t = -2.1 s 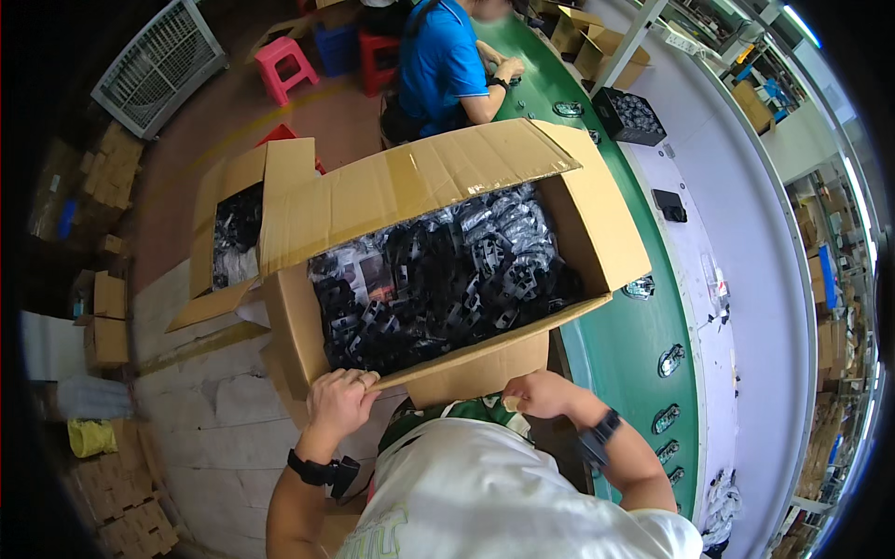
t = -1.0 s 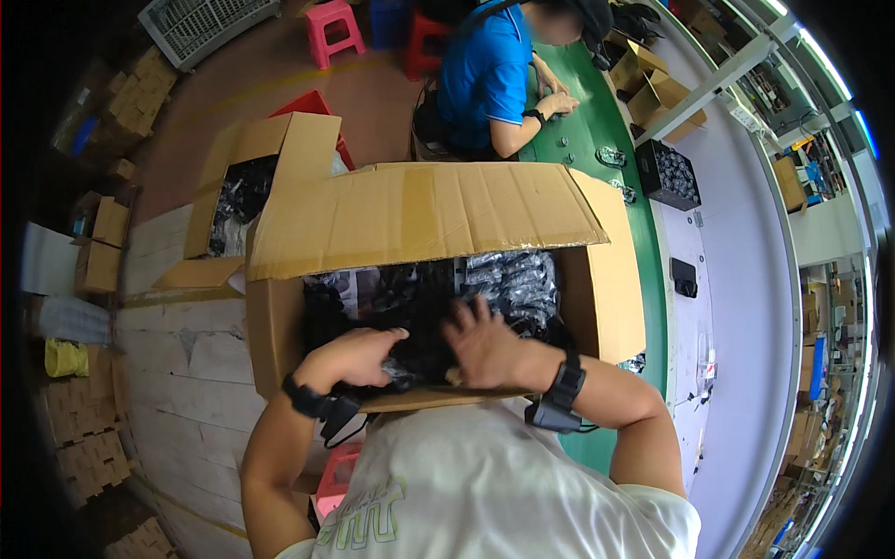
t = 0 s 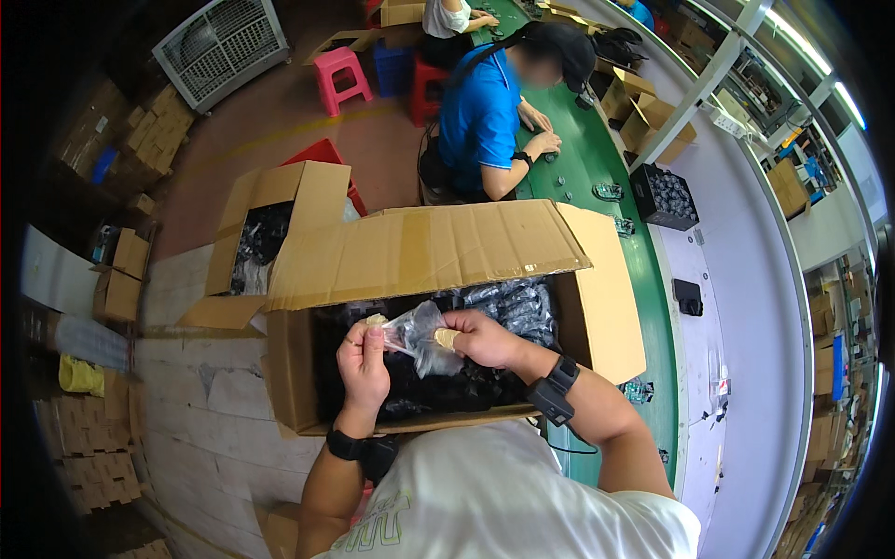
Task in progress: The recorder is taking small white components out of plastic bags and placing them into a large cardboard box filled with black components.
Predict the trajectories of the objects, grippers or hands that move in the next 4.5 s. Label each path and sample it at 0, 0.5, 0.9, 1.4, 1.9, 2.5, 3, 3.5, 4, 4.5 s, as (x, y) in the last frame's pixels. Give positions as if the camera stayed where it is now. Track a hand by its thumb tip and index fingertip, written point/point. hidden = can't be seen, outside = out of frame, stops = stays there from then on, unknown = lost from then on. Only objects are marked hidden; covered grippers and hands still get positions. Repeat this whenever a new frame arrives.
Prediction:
bunch of clear plastic bags: (424, 337) (426, 342) (412, 337) (432, 330) (493, 367) (471, 383) (487, 381) (489, 376) (484, 368) (488, 365)
clear plastic bag: hidden hidden hidden hidden hidden (414, 346) (436, 336) (432, 348) (427, 337) (433, 355)
left hand: (374, 325)/(387, 333) (388, 326)/(394, 337) (353, 328)/(367, 331) (390, 347)/(391, 350) (413, 415)/(413, 401) (383, 354)/(389, 352) (421, 394)/(414, 404) (405, 358)/(405, 345) (408, 350)/(407, 345) (420, 376)/(414, 357)
right hand: (432, 337)/(431, 345) (430, 356)/(431, 316) (444, 320)/(439, 325) (468, 325)/(458, 310) (478, 335)/(470, 321) (435, 373)/(428, 327) (454, 330)/(451, 330) (456, 337)/(451, 334) (464, 337)/(457, 322) (463, 338)/(458, 331)

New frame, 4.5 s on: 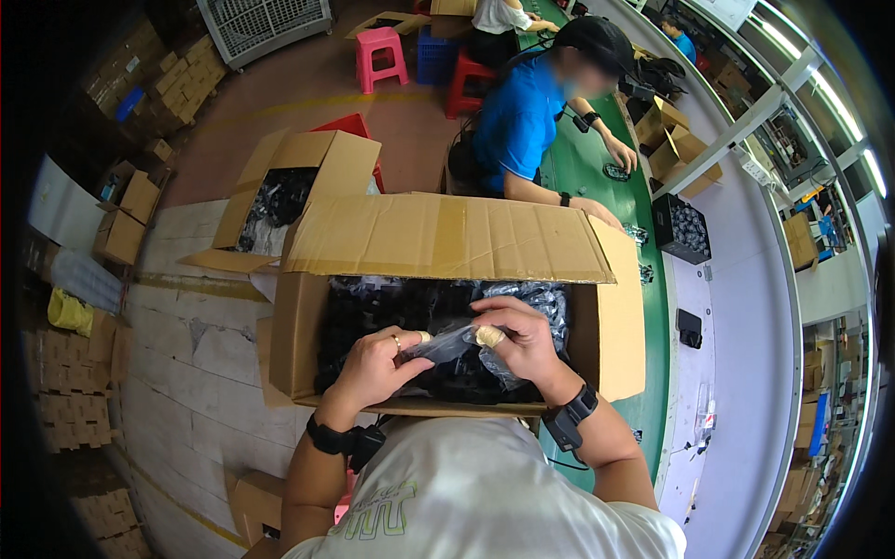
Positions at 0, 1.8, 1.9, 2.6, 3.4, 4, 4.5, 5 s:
bunch of clear plastic bags: (501, 362) (536, 340) (537, 339) (487, 350) (482, 339) (483, 339) (482, 345) (509, 344)
clear plastic bag: hidden hidden hidden (438, 329) (452, 343) (438, 343) (439, 352) hidden
left hand: (430, 363)/(427, 344) (487, 348)/(493, 327) (487, 345)/(492, 326) (419, 314)/(411, 325) (441, 340)/(434, 330) (438, 338)/(425, 327) (438, 344)/(425, 335) (495, 311)/(494, 314)
right hand: (480, 332)/(477, 323) (539, 318)/(539, 317) (536, 318)/(537, 317) (477, 335)/(479, 327) (474, 336)/(464, 310) (475, 330)/(470, 306) (471, 338)/(465, 325) (482, 351)/(503, 304)

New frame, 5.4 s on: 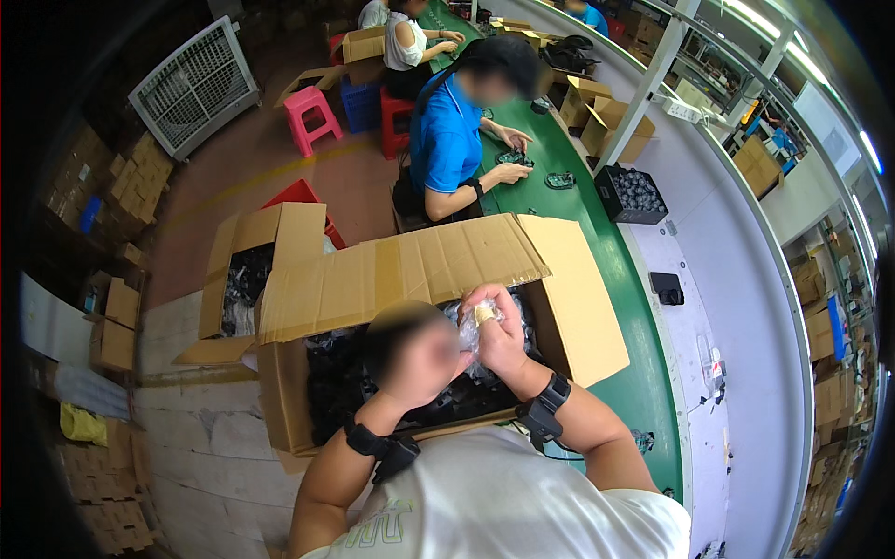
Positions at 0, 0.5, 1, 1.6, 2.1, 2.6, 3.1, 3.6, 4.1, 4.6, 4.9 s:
bunch of clear plastic bags: (475, 328) (521, 301) (451, 353) (455, 338) (447, 349) (448, 355) (457, 339) (521, 311) (482, 345) (457, 377) (454, 364)
left hand: (461, 353)/(457, 340) (434, 352)/(437, 348) (420, 339)/(428, 329) (407, 357)/(405, 335) (416, 364)/(411, 347) (390, 357)/(386, 350) (399, 342)/(391, 337) (439, 333)/(437, 332) (449, 338)/(450, 326) (409, 352)/(405, 338) (426, 360)/(419, 343)
right hand: (472, 313)/(466, 303) (517, 294)/(510, 284) (441, 357)/(431, 335) (440, 340)/(445, 341) (442, 352)/(431, 337) (445, 348)/(437, 342) (452, 339)/(450, 328) (519, 303)/(511, 290) (464, 342)/(473, 340) (432, 370)/(422, 336) (444, 354)/(432, 343)

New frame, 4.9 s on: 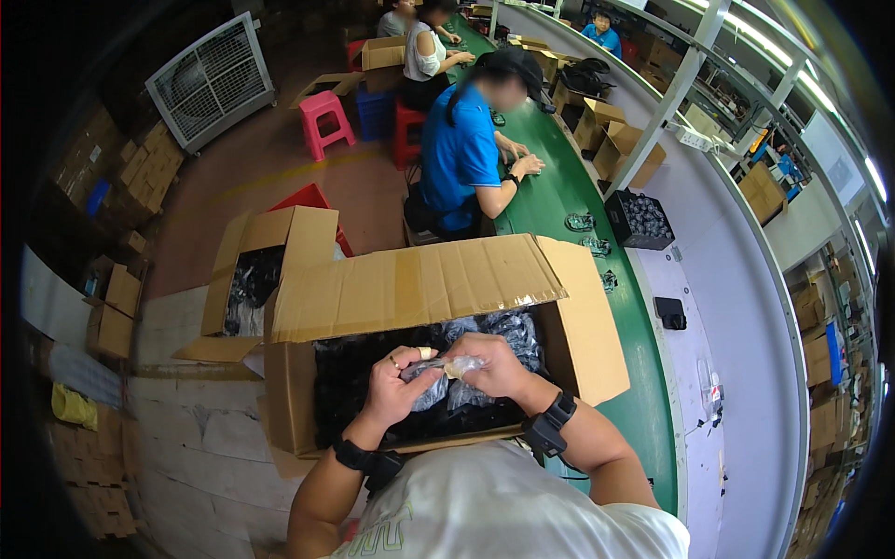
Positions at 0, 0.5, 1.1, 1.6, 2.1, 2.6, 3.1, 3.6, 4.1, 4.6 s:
bunch of clear plastic bags: (466, 379) (455, 382) (460, 370) (462, 359) (499, 346) (452, 374) (455, 357) (460, 357) (467, 359) (479, 342)
clear plastic bag: (427, 382) (427, 396) (426, 365) (427, 362) hidden hidden hidden hidden hidden hidden
clear plastic bag: hidden hidden hidden hidden hidden hidden (433, 367) (431, 366) (419, 368) (448, 379)
left hand: (439, 374)/(432, 357) (427, 379)/(423, 370) (405, 373)/(407, 364) (408, 360)/(400, 356) (428, 362)/(419, 360) (421, 316)/(418, 299) (424, 362)/(416, 351) (412, 369)/(409, 362) (394, 368)/(389, 362) (432, 375)/(423, 371)
right hand: (456, 369)/(446, 358) (450, 378)/(438, 367) (465, 368)/(452, 359) (464, 362)/(459, 349) (490, 345)/(477, 341) (455, 384)/(456, 366) (452, 365)/(444, 346) (454, 360)/(442, 343) (458, 361)/(445, 349) (471, 341)/(470, 328)

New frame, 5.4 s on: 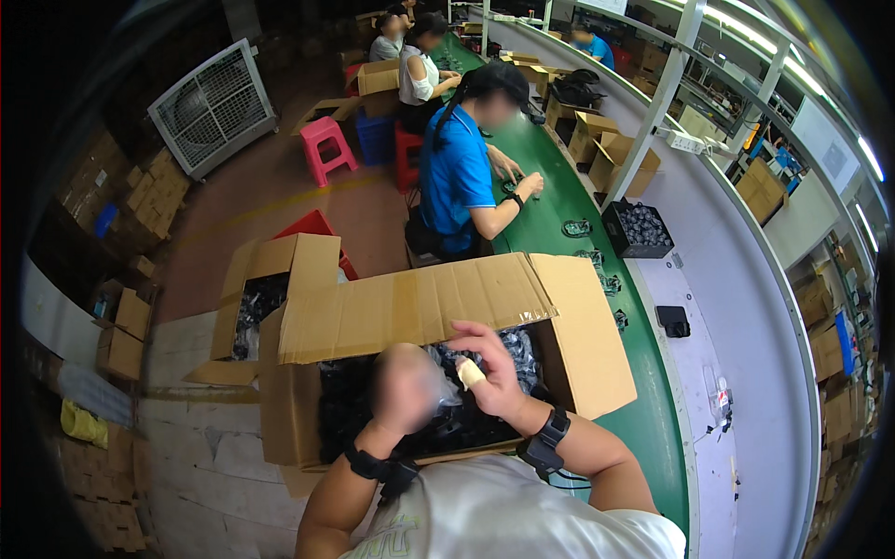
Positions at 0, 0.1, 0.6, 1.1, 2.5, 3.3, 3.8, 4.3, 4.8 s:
bunch of clear plastic bags: (463, 370) (462, 397) (457, 378) (445, 405) (460, 385) (475, 365) (467, 380) (454, 381) (470, 371)
clear plastic bag: (445, 387) (447, 413) hidden hidden hidden hidden hidden hidden hidden
clear plastic bag: hidden hidden hidden hidden (414, 378) (467, 382) (455, 404) hidden hidden
left hand: (434, 379)/(435, 367) (452, 397)/(452, 382) (446, 405)/(445, 360) (350, 371)/(337, 344) (382, 388)/(385, 369) (470, 383)/(463, 373) (433, 399)/(420, 389) (445, 399)/(426, 357) (429, 390)/(429, 374)
right hand: (454, 378)/(444, 349) (450, 400)/(438, 365) (468, 374)/(442, 367) (443, 404)/(452, 396) (450, 379)/(442, 369) (481, 352)/(474, 350) (470, 344)/(453, 357) (452, 377)/(439, 359) (459, 360)/(456, 366)

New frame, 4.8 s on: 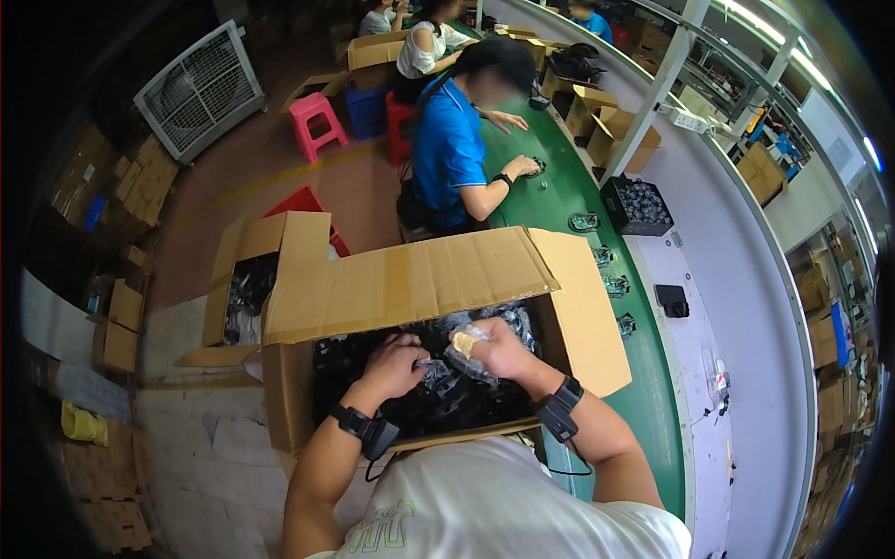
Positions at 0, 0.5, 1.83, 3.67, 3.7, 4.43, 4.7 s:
bunch of clear plastic bags: (468, 352) (456, 363) (464, 342) (449, 371) (452, 371) (455, 349) (458, 352)
clear plastic bag: (435, 373) (433, 383) (424, 347) hidden hidden hidden hidden
left hand: (426, 371)/(426, 355) (426, 376)/(415, 369) (399, 351)/(387, 351) (335, 323)/(327, 310) (335, 323)/(327, 311) (403, 377)/(397, 366) (405, 383)/(403, 363)
right hand: (457, 341)/(454, 347) (452, 365)/(445, 353) (466, 347)/(457, 332) (434, 386)/(447, 380) (436, 389)/(452, 383) (435, 358)/(433, 325) (443, 354)/(436, 345)

